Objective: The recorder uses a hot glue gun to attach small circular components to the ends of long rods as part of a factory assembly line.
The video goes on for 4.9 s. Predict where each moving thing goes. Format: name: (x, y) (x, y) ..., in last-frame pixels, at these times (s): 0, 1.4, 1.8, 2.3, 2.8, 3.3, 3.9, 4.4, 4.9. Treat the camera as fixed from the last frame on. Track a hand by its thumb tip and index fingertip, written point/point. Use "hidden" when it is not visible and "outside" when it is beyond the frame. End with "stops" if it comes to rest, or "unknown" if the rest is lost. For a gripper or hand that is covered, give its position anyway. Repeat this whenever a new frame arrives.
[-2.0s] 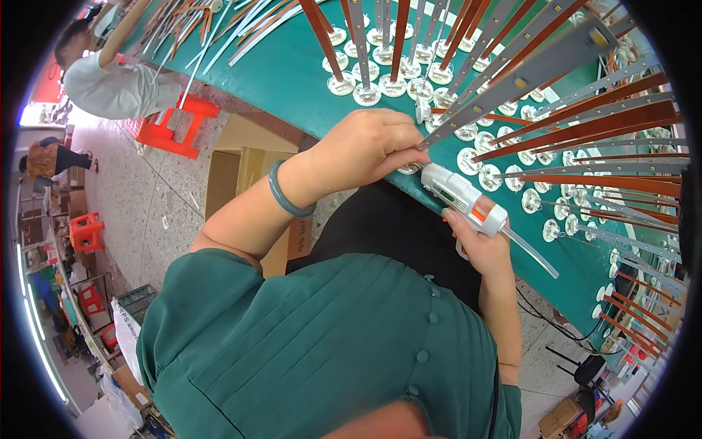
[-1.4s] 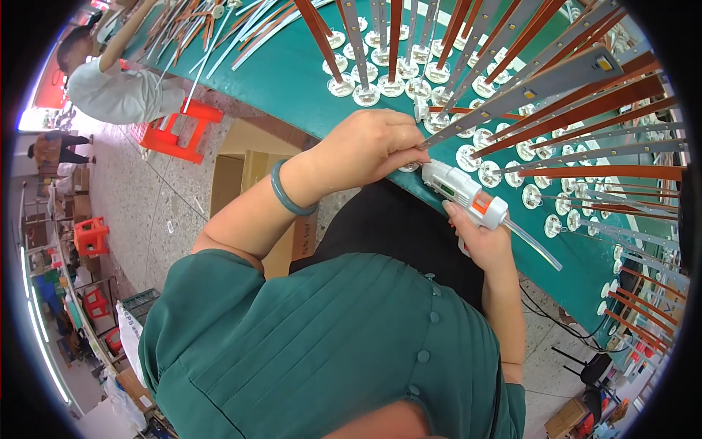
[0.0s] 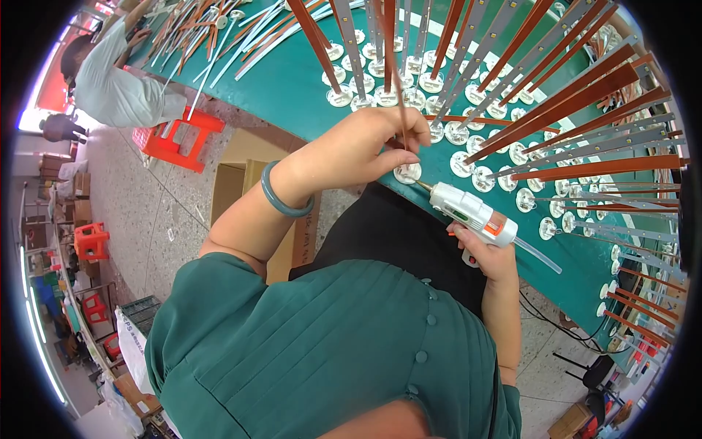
white hot glue gun: (474, 214) (451, 200) (473, 205) (484, 210) (489, 209) (488, 210) (500, 209) (501, 211) (468, 211)
LED strip rod with round white base: (397, 88) hidden (374, 68) (390, 14) (401, 44) stops
LED strip rod with round white base: hidden hidden hidden hidden (291, 36) (221, 20) (361, 72) (460, 122) (457, 78)
right hand: (457, 233)/(456, 211) (434, 216)/(443, 214) (456, 223)/(454, 208) (469, 228)/(466, 212) (476, 231)/(472, 214) (475, 233)/(469, 216) (485, 225)/(481, 210) (487, 227)/(482, 212) (452, 227)/(455, 212)

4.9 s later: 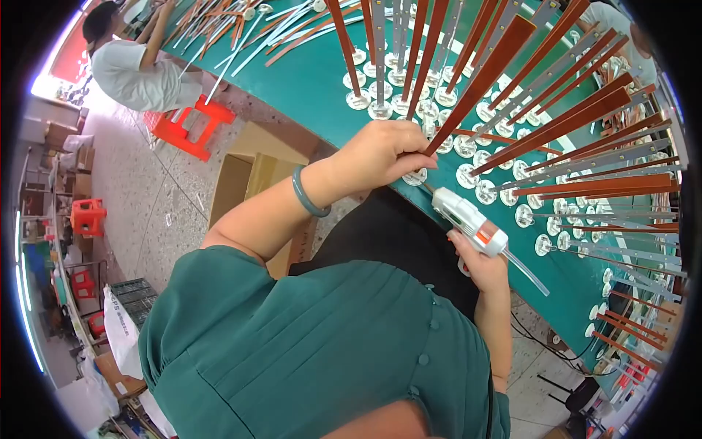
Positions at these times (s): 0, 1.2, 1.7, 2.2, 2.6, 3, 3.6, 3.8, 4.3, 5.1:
white hot glue gun: (469, 222) (477, 222) (474, 222) (472, 221) (465, 214) (467, 213) (492, 226) (489, 227) (499, 227) (502, 228)
LED strip rod with round white base: (472, 95) (404, 86) (474, 109) (456, 103) (462, 106) (471, 108) (343, 68) (281, 29) hidden hidden
bunch of LED strip rods: (296, 31) (296, 31) (296, 31) (296, 31) (296, 31) (296, 31) (296, 31) (296, 31) (296, 31) (307, 18)
left hand: (429, 166)/(429, 157) (420, 163)/(426, 160) (425, 167)/(441, 163) (426, 168)/(441, 163) (424, 169)/(441, 166) (427, 171)/(443, 167) (368, 118)/(383, 107) (305, 54)/(309, 41) (356, 12)/(361, 2) (329, 28)/(302, 3)
right hand: (453, 235)/(457, 222) (459, 237)/(460, 223) (457, 237)/(459, 221) (455, 236)/(458, 219) (448, 228)/(452, 219) (450, 225)/(454, 212) (474, 240)/(471, 229) (477, 243)/(473, 229) (486, 244)/(482, 231) (490, 248)/(485, 233)

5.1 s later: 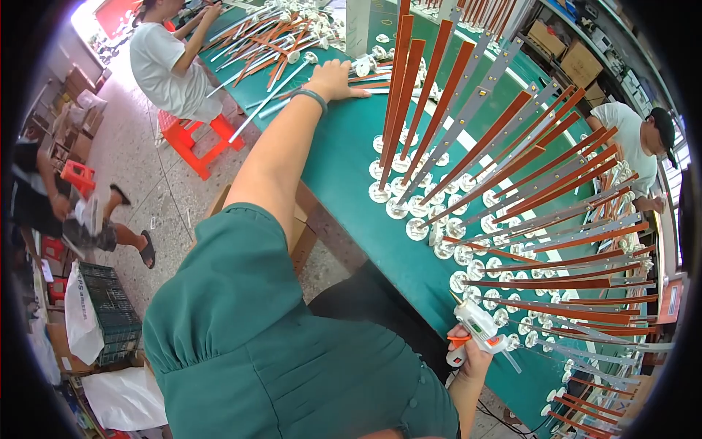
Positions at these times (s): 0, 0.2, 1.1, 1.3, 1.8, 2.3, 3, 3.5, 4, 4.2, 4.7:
white hot glue gun: (479, 326) (478, 326) (478, 326) (477, 326) (475, 327) (467, 323) (450, 306) (450, 303) (452, 304) (458, 309) (455, 313)
LED strip rod with round white base: (271, 98) (271, 98) (287, 100) (273, 109) (231, 147) (485, 225) (508, 246) (497, 228) (492, 224) (462, 208) (470, 216)
bunch of LED strip rods: (349, 83) (350, 84) (321, 116) stops
left hand: (365, 98)/(346, 63) (353, 96)/(341, 76) (286, 98)/(288, 83) (278, 97)/(287, 84) (263, 150)/(273, 142) (441, 258)/(444, 251) (438, 271)/(437, 264) (438, 269)/(436, 261) (438, 269)/(434, 260) (433, 259)/(436, 256) (428, 260)/(445, 258)
right hand: (466, 342)/(463, 328) (465, 343)/(461, 327) (465, 340)/(462, 326) (463, 341)/(459, 327) (460, 343)/(456, 327) (451, 338)/(451, 322) (433, 315)/(438, 303) (433, 311)/(438, 302) (436, 311)/(439, 302) (442, 319)/(444, 310) (439, 323)/(443, 308)

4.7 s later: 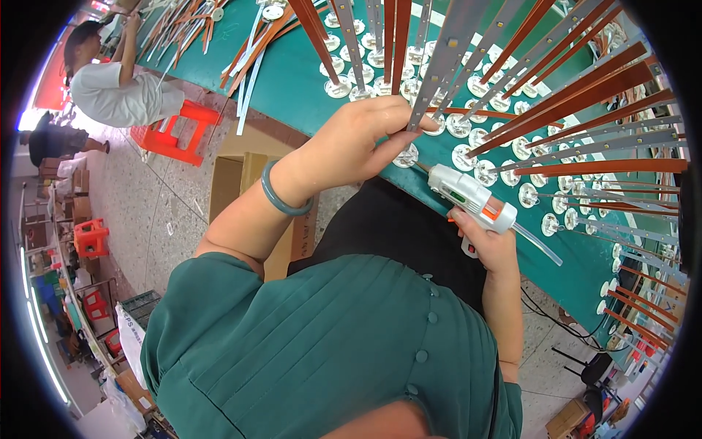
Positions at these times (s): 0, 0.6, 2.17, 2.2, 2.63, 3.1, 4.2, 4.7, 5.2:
white hot glue gun: (472, 199) (460, 191) (499, 205) (500, 204) (499, 203) (498, 203) (494, 205) (472, 207) (453, 198)
LED strip rod with round white base: (439, 68) (482, 86) outside stops
LED strip rod with round white base: hidden hidden hidden hidden hidden (255, 16) (161, 95) (453, 78) (465, 103)
left hand: (409, 137)/(429, 129) (411, 138)/(433, 131) (294, 12)/(296, 2) (295, 12)/(296, 1) (274, 36)/(255, 20) (251, 26)/(247, 28) (174, 88)/(186, 79) (412, 147)/(414, 135) (406, 162)/(405, 153)
right hand: (456, 215)/(456, 197) (441, 204)/(446, 194) (490, 226)/(479, 209) (489, 228)/(480, 207) (489, 226)/(479, 198) (486, 226)/(479, 198) (482, 229)/(474, 206) (455, 227)/(455, 211) (435, 217)/(444, 211)

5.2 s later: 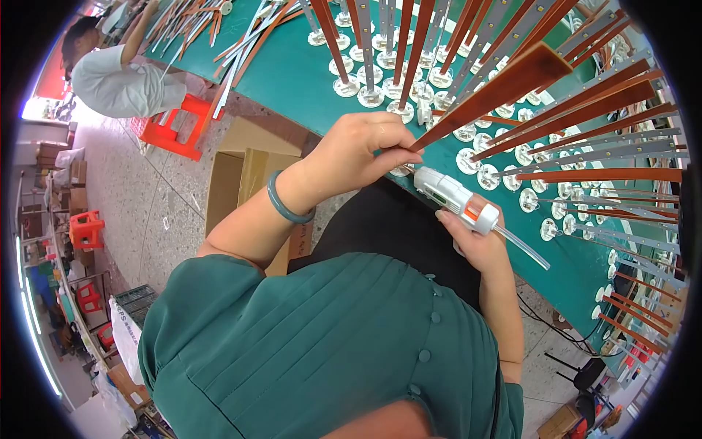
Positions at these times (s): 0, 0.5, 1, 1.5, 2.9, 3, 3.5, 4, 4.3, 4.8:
white hot glue gun: (456, 200) (473, 212) (501, 218) (502, 218) (517, 240) (530, 261) (569, 298) (572, 285) (574, 279) (576, 290)
LED strip rod with round white base: (474, 108) (357, 85) (308, 115) (296, 111) (368, 94) (381, 99) (438, 140) (448, 167) (444, 177) (575, 236)
left hand: (414, 162)/(413, 153) (396, 149)/(398, 147) (392, 171)/(406, 177) (388, 183)/(402, 185) (404, 159)/(437, 141) (411, 162)/(444, 140) (446, 202)/(483, 168) (447, 217)/(500, 190) (444, 226)/(499, 195) (504, 287)/(560, 276)
right hand: (439, 217)/(447, 212) (455, 231)/(454, 213) (494, 239)/(479, 224) (492, 240)/(478, 222) (505, 263)/(491, 243) (519, 281)/(508, 258) (564, 311)/(565, 299) (574, 300)/(576, 293) (577, 293)/(580, 293) (486, 304)/(487, 294)

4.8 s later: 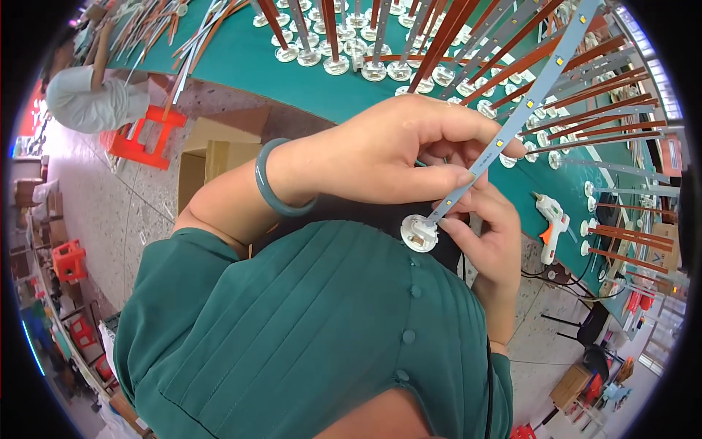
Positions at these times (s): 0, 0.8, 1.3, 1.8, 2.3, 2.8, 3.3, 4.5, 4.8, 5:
LED strip rod with round white base: (520, 115) (522, 195) (546, 216) (552, 194) (556, 194) (557, 194) (559, 199) (608, 315) (599, 290) (585, 262)
left hand: (453, 173)/(514, 149) (470, 184)/(506, 167) (446, 219)/(473, 195) (442, 225)/(464, 210) (447, 216)/(471, 205) (450, 214)/(469, 202) (444, 221)/(462, 221) (421, 165)/(438, 161) (430, 170)/(446, 162) (475, 208)/(499, 173)
right hand: (449, 220)/(448, 209) (452, 220)/(457, 210) (489, 208)/(496, 202) (484, 206)/(489, 196) (490, 205)/(493, 192) (492, 207)/(494, 192) (489, 208)/(490, 195) (596, 284)/(599, 281) (575, 259)/(580, 261) (538, 231)/(550, 232)

